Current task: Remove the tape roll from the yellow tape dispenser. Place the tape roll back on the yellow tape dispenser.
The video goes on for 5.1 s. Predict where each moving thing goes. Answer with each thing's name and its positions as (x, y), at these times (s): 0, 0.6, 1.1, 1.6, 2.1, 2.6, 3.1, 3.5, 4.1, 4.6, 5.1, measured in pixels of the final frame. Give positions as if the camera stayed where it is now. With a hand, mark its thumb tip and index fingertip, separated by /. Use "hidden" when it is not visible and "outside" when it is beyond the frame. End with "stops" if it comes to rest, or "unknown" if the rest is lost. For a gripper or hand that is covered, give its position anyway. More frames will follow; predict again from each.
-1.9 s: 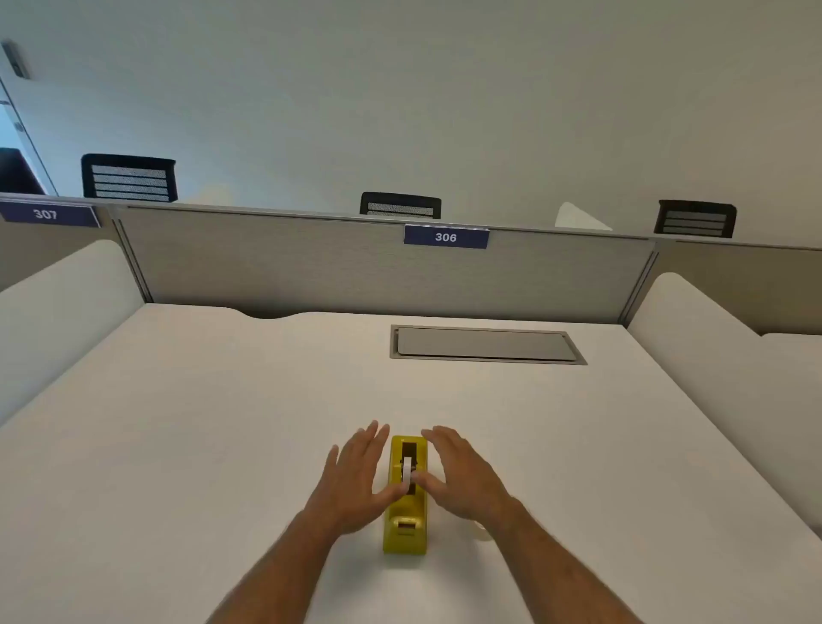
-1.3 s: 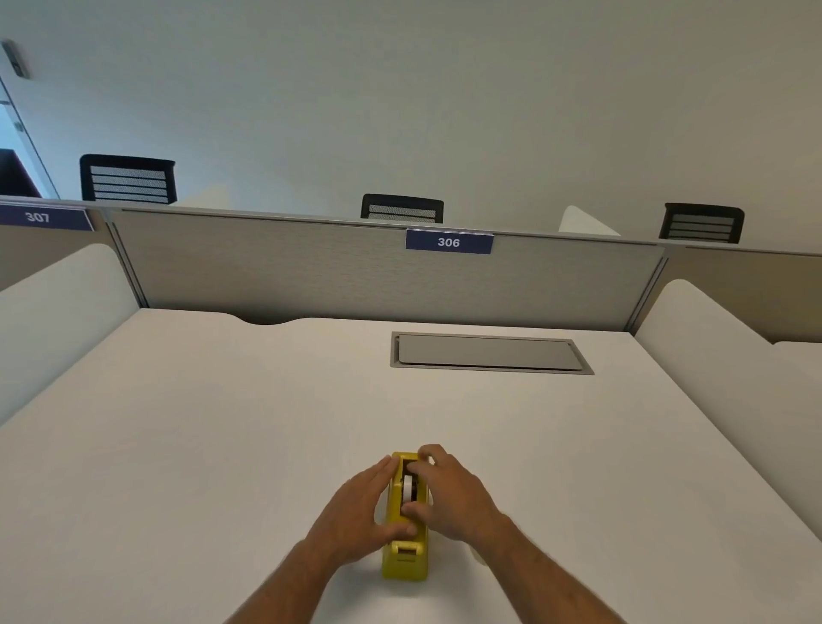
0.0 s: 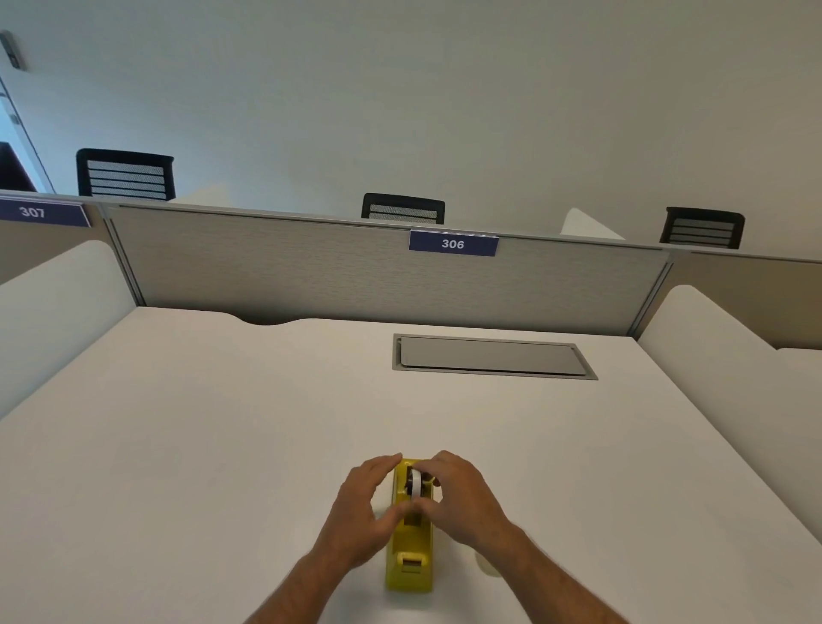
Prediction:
thin white tape roll: (416, 484) (418, 470) (423, 473) (421, 472) (413, 470) (422, 469) (427, 473) (429, 464) (452, 457) (482, 505) (480, 507)
black dispenser spool: (417, 485) (417, 470) (422, 474) (419, 473) (415, 470) (421, 470) (426, 473) (427, 464) (409, 459) (415, 462) (419, 464)
left hand: (414, 500)/(405, 455) (420, 481)/(415, 456) (418, 476)/(422, 460) (416, 466)/(415, 452) (413, 459)/(412, 452) (418, 460)/(417, 448) (426, 463)/(425, 452) (428, 477)/(429, 452) (414, 470)/(408, 445) (416, 476)/(411, 454) (421, 477)/(415, 453)
right hand: (405, 495)/(408, 464) (412, 479)/(412, 456) (427, 472)/(421, 459) (425, 467)/(417, 457) (420, 475)/(414, 458) (422, 489)/(428, 462) (421, 488)/(418, 458) (430, 457)/(421, 454) (456, 453)/(452, 449) (489, 508)/(490, 511) (479, 492)/(499, 509)

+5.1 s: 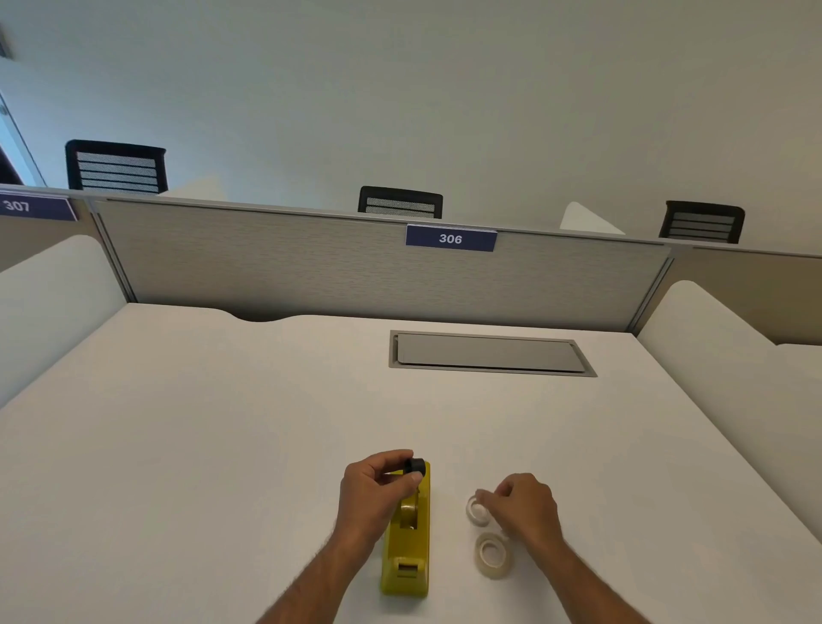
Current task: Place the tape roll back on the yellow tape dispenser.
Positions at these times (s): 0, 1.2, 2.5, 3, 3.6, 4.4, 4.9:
black dispenser spool: (415, 467) (429, 471) (435, 470) (423, 470) (411, 479) (408, 491) (408, 495)
full cream-colored tape roll: (493, 555) (444, 477) (433, 473) (424, 470) (412, 479) (408, 491) (408, 494)
left hand: (417, 480)/(411, 455) (432, 486)/(425, 461) (426, 488)/(432, 461) (423, 482)/(426, 455) (414, 491)/(413, 463) (406, 506)/(410, 472) (403, 503)/(409, 476)
right hand: (476, 494)/(496, 511) (452, 480)/(440, 463) (431, 490)/(438, 464) (433, 480)/(426, 459) (419, 486)/(410, 467) (416, 499)/(409, 480) (415, 497)/(412, 481)

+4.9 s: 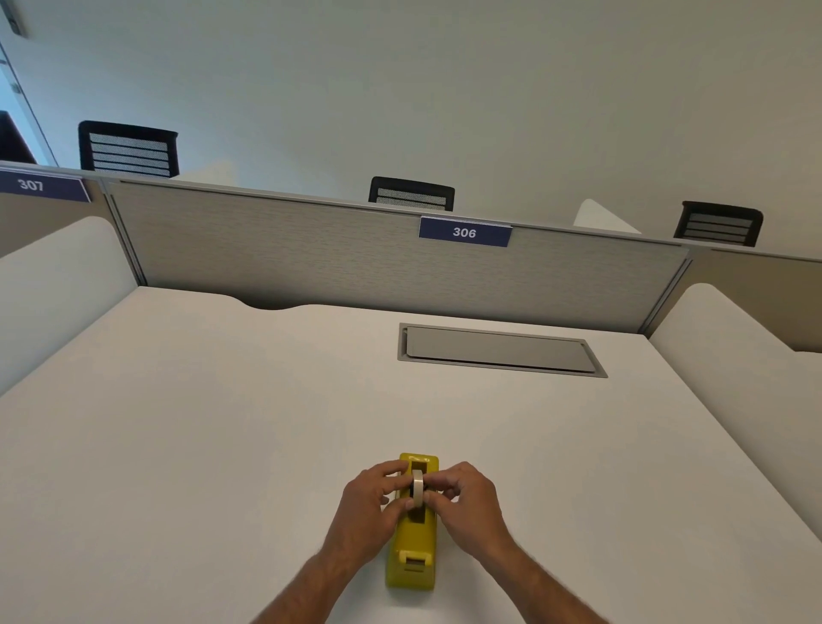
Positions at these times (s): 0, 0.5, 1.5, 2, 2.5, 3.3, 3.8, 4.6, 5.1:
left hand: (411, 497)/(418, 470) (430, 528)/(407, 450) (426, 510)/(418, 464) (429, 513)/(419, 469) stops
right hand: (424, 491)/(420, 475) (411, 503)/(415, 461) (419, 490)/(415, 471) (421, 480)/(410, 482) (414, 500)/(410, 479) (418, 479)/(414, 479) (416, 504)/(416, 481) (417, 492)/(414, 485) (417, 502)/(413, 481)

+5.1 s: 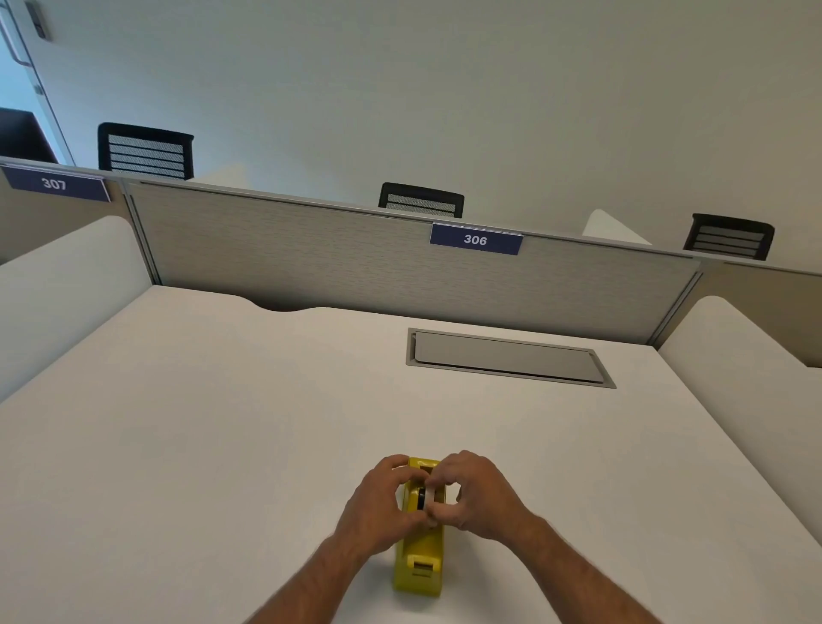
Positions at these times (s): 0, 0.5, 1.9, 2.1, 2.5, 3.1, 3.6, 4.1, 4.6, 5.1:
right hand: (425, 507)/(422, 486) (426, 500)/(421, 486) (427, 500)/(425, 496) (427, 494)/(426, 498) (426, 501)/(423, 490) (432, 495)/(424, 489) (428, 497)/(426, 495) (431, 492)/(427, 492) (433, 497)/(428, 493) (430, 472)/(433, 472)

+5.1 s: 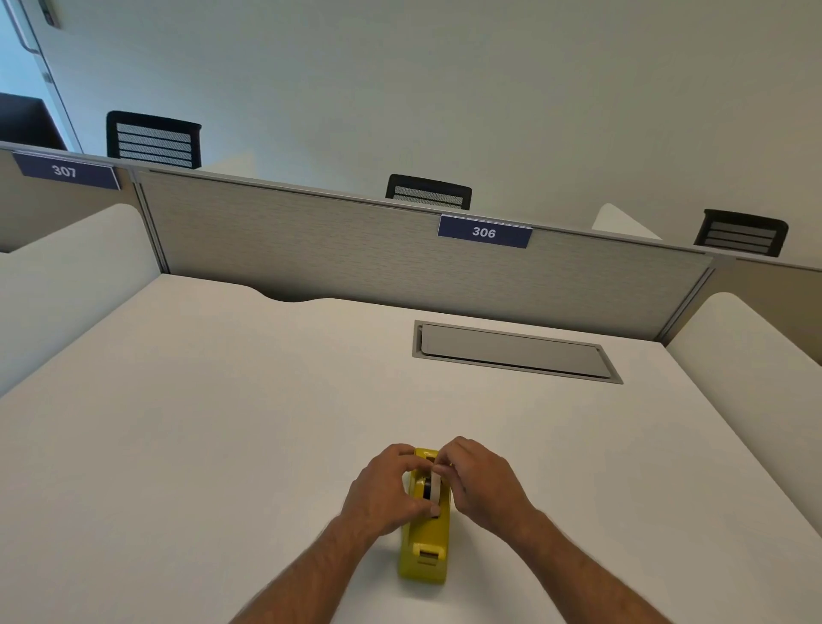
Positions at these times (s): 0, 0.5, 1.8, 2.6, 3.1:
left hand: (445, 510)/(434, 461) (445, 514)/(434, 464) (428, 526)/(427, 443) stops
right hand: (437, 463)/(439, 463) (439, 446)/(441, 449) (427, 541)/(432, 543) (427, 563)/(430, 563) (427, 574)/(431, 566)

